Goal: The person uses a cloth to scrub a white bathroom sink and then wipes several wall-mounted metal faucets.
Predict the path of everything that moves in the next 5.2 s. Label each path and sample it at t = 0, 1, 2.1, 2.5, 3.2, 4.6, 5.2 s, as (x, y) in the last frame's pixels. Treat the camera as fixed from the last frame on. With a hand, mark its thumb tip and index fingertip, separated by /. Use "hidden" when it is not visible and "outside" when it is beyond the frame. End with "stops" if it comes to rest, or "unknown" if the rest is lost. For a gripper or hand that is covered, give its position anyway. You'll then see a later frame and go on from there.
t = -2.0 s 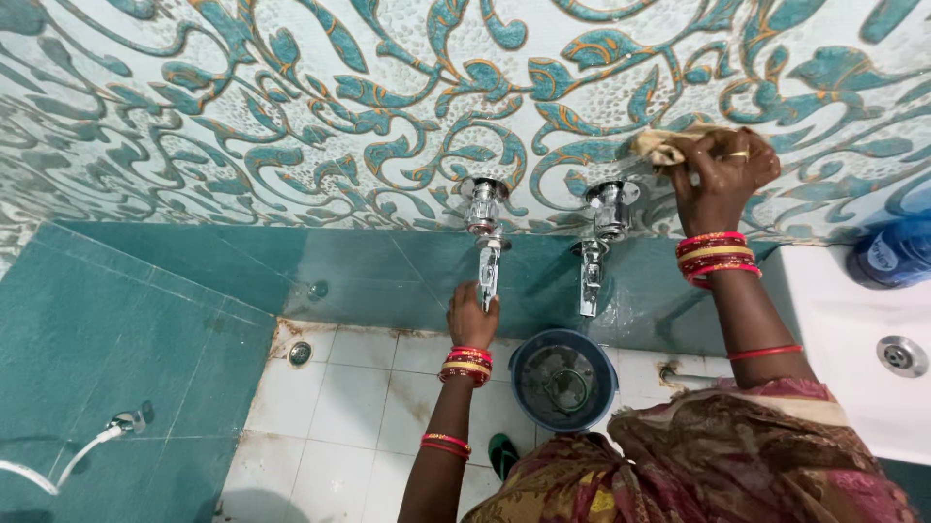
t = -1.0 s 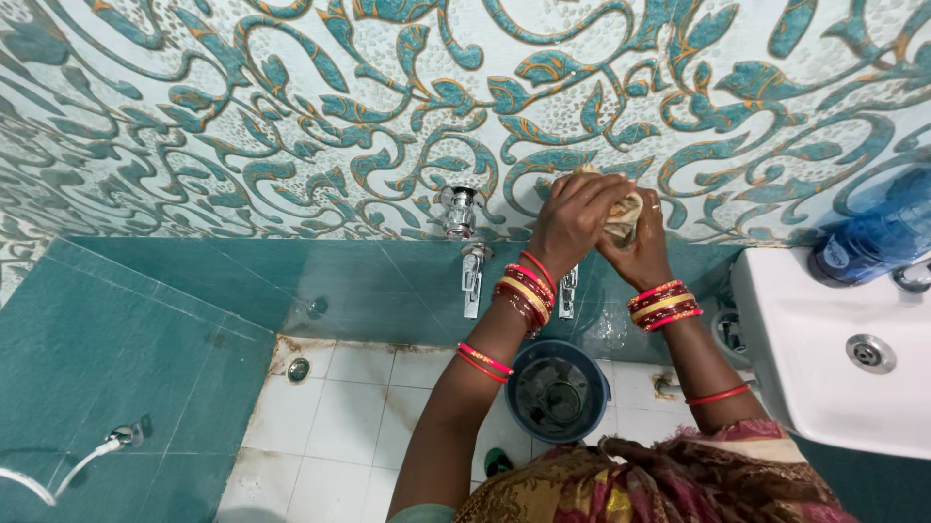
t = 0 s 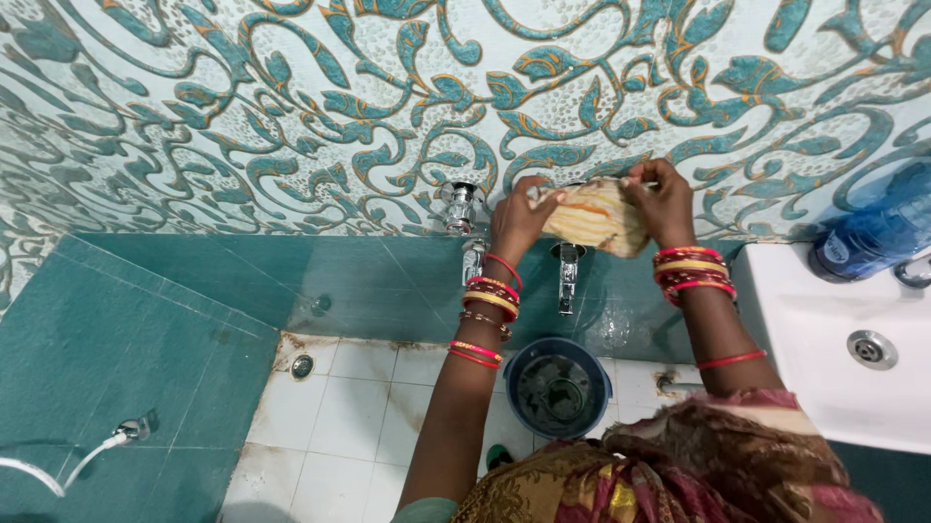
beige cleaning cloth: (596, 216) (571, 203) (547, 268) (452, 211) (459, 204) (475, 274) (471, 273)
left hand: (568, 203)/(550, 185) (588, 233)/(586, 203) (545, 295)/(542, 266) (447, 240)/(441, 220) (445, 231)/(451, 216) (475, 301)/(468, 281) (474, 291)/(467, 270)
right hand: (628, 186)/(638, 172) (591, 242)/(589, 208) (551, 300)/(550, 271) (447, 242)/(440, 217) (442, 240)/(437, 215) (482, 302)/(478, 280) (481, 295)/(474, 272)

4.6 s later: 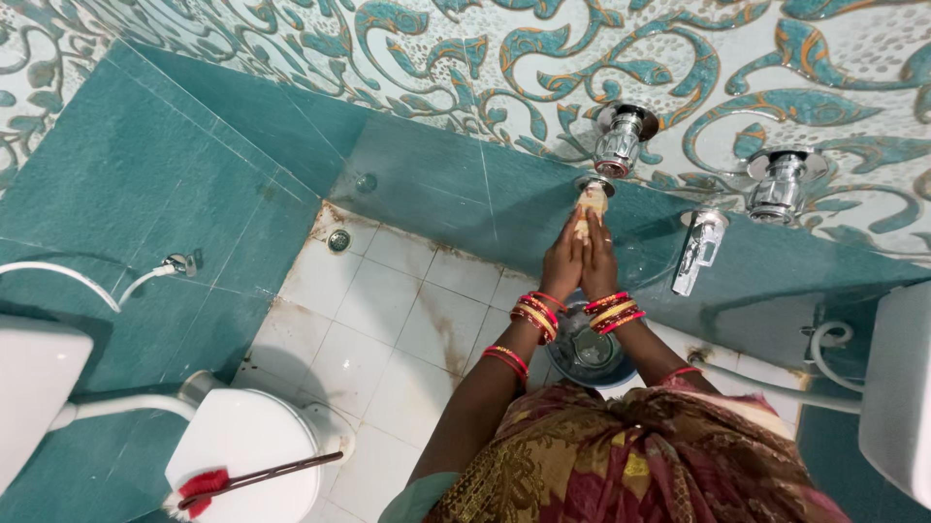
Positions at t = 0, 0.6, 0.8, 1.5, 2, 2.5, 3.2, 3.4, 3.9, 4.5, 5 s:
beige cleaning cloth: (589, 206) (590, 205) (596, 212) (707, 229) (701, 260) (710, 237) (690, 297) (834, 250) (838, 38) outside (704, 7)
left hand: (580, 237)/(578, 211) (588, 228)/(588, 200) (585, 235)/(583, 208) (691, 268)/(700, 233) (683, 289)/(694, 266) (696, 271)/(702, 248) (694, 322)/(683, 300) (811, 308)/(818, 259) (743, 117)/(780, 48) (665, 86)/(681, 13) (649, 87)/(677, 25)
right hand: (586, 240)/(590, 213) (593, 233)/(594, 205) (592, 237)/(594, 212) (707, 270)/(718, 236) (690, 290)/(701, 267) (707, 273)/(727, 243) (691, 326)/(703, 299) (798, 287)/(840, 266) (731, 73)/(821, 34) (703, 40)/outside (683, 65)/outside

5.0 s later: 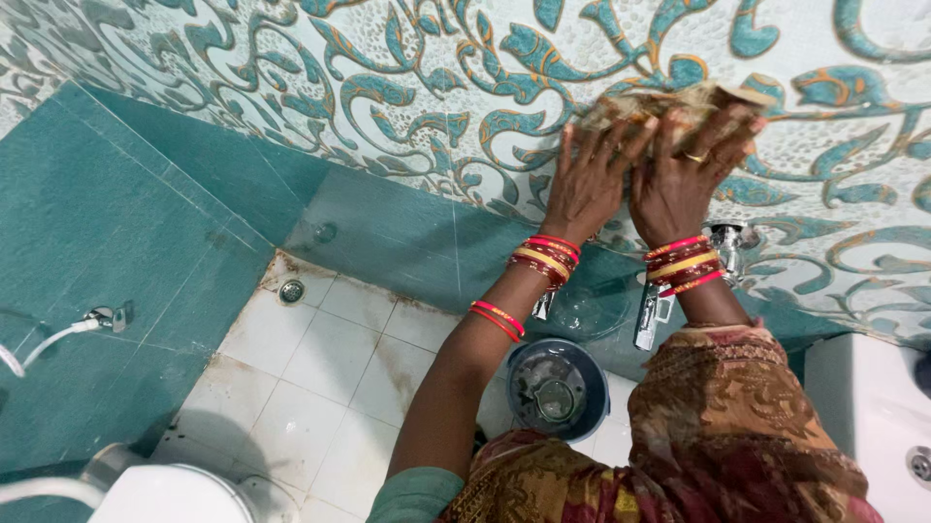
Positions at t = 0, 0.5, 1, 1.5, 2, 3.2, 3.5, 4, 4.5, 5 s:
beige cleaning cloth: (669, 113) (515, 154) (541, 221) (675, 189) (659, 245) (769, 282) (736, 314) (617, 319) (571, 297) (525, 274)
left hand: (624, 170)/(647, 124) (509, 205)/(501, 164) (573, 259)/(564, 226) (650, 241)/(664, 201) (657, 292)/(658, 250) (756, 328)/(755, 288) (717, 356)/(704, 318) (632, 344)/(615, 315) (608, 336)/(595, 334) (548, 303)/(511, 269)
right hand: (653, 156)/(681, 109) (511, 191)/(513, 152) (578, 260)/(577, 237) (666, 225)/(689, 191) (675, 277)/(668, 244) (742, 300)/(748, 279) (690, 320)/(712, 306) (600, 343)/(609, 324) (587, 340)/(588, 321) (525, 306)/(522, 290)

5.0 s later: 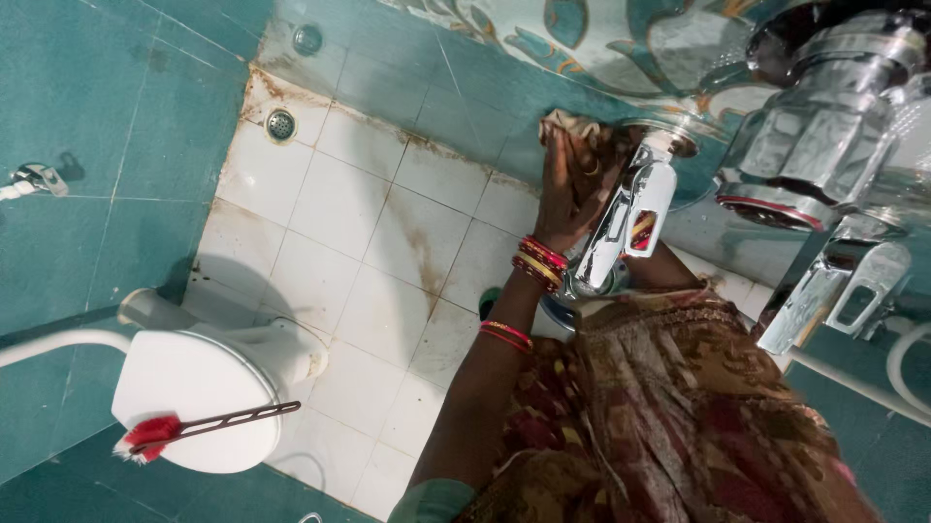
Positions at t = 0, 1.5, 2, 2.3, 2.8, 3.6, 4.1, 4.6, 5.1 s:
beige cleaning cloth: (575, 134) outside outside outside (647, 49) outside outside (837, 155) (613, 85)
left hand: (604, 192)/(553, 131) (730, 317)/(738, 301) (691, 270)/(696, 257) (614, 269)/(609, 263) (619, 282)/(629, 266) (660, 301)/(671, 285) (688, 331)/(701, 319) (662, 333)/(672, 320) (592, 306)/(605, 289)
right hand: (569, 176)/(567, 151) outside outside outside (683, 103)/(662, 64) outside outside (795, 174)/(880, 141) (594, 104)/(655, 61)

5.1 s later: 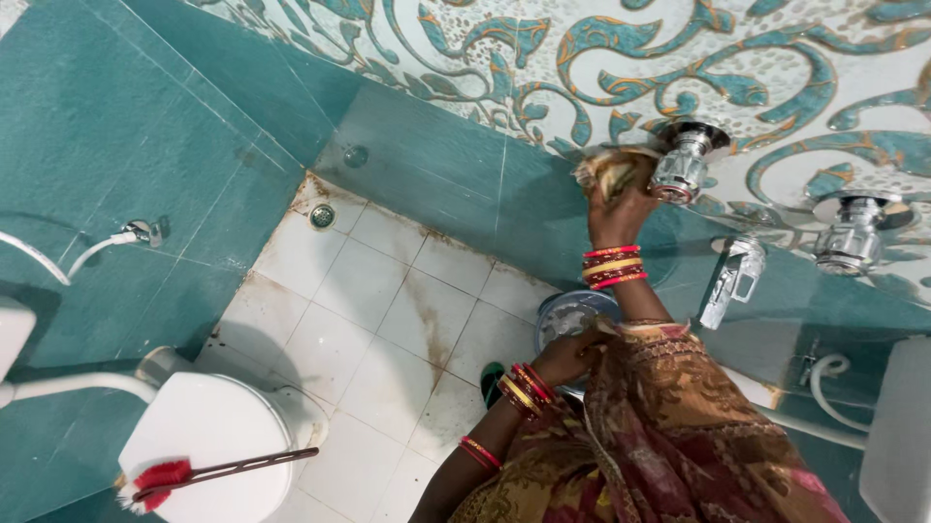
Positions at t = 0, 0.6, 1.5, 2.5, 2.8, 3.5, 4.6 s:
beige cleaning cloth: (611, 173) (575, 208) (706, 226) (820, 268) (920, 249) (869, 68) (895, 218)
left hand: (602, 350)/(612, 338) (555, 376)/(563, 363) (594, 375)/(598, 364) (630, 377)/(636, 369) (642, 376)/(650, 365) (660, 373)/(669, 362) (851, 235)/(900, 201)
right hand: (597, 186)/(639, 157) (559, 213)/(602, 207) (674, 228)/(731, 226) (809, 261)/(836, 269) (898, 238)/outside (827, 117)/(844, 86) (904, 234)/outside

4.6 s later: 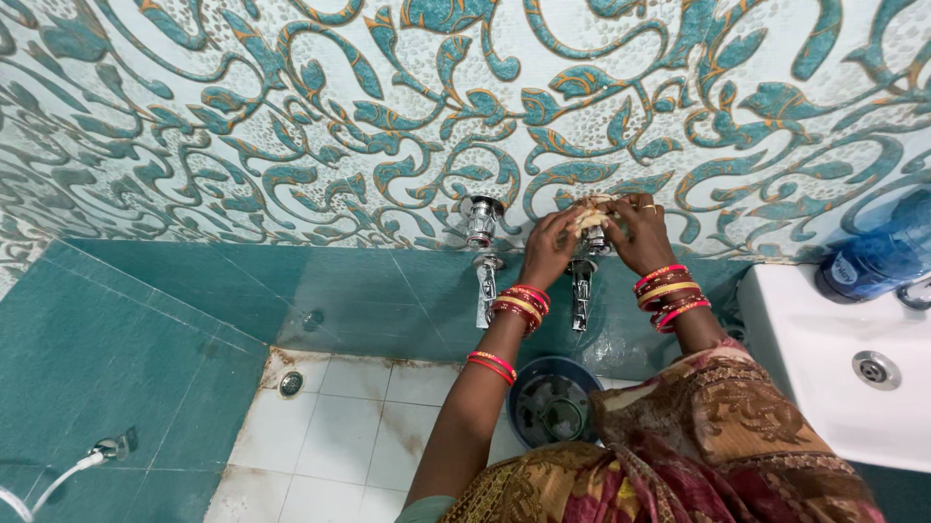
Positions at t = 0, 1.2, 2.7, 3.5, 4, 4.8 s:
beige cleaning cloth: (591, 218) (596, 227) (596, 228) (491, 246) (473, 213) (467, 222)
left hand: (576, 235)/(581, 208) (597, 243)/(593, 218) (577, 263)/(570, 238) (487, 279)/(483, 252) (485, 237)/(488, 222) (462, 241)/(465, 219)
right hand: (603, 225)/(606, 204) (605, 252)/(607, 232) (584, 263)/(581, 228) (511, 274)/(505, 245) (500, 233)/(485, 224) (470, 241)/(475, 213)

